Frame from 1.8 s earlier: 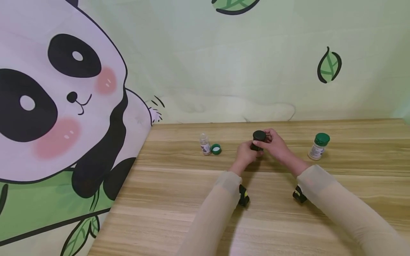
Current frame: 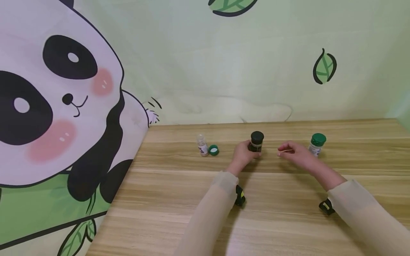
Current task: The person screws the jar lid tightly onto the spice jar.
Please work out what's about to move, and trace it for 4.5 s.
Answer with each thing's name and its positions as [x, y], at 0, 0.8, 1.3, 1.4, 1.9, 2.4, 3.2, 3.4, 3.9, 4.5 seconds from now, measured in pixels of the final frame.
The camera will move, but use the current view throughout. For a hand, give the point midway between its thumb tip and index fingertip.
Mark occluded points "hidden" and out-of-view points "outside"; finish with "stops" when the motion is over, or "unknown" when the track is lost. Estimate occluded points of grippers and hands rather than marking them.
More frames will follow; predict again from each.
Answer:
left hand: [252, 147] [250, 144] [243, 141] [242, 141] [236, 143] [228, 149] [199, 155] [195, 153] [186, 145] [192, 139]
right hand: [269, 149] [274, 150] [277, 151] [277, 151] [275, 153] [267, 161] [233, 164] [228, 162] [216, 156] [209, 142]

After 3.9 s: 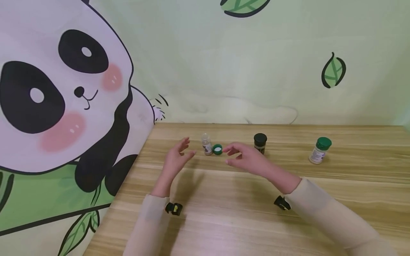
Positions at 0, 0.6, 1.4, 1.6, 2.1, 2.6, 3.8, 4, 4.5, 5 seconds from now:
green jar lid: [218, 149] [218, 149] [218, 149] [218, 149] [217, 148] [217, 148] [217, 148] [217, 147] [217, 141] [215, 133]
left hand: [191, 143] [196, 138] [202, 137] [203, 138] [203, 139] [206, 142] [207, 145] stops
right hand: [220, 155] [214, 141] [211, 137] [210, 141] [213, 145] [214, 147] [214, 148] [214, 147] [214, 141] [212, 134]

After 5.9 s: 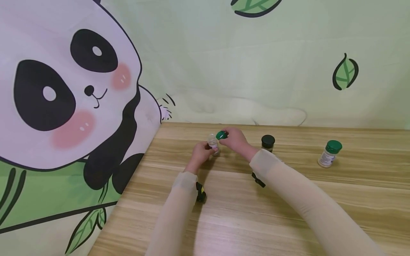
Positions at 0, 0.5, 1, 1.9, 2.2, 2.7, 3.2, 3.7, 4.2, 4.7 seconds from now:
green jar lid: [222, 135] [221, 134] [219, 133] [214, 134] stops
right hand: [217, 136] [217, 135] [214, 134] [209, 135] [208, 136] stops

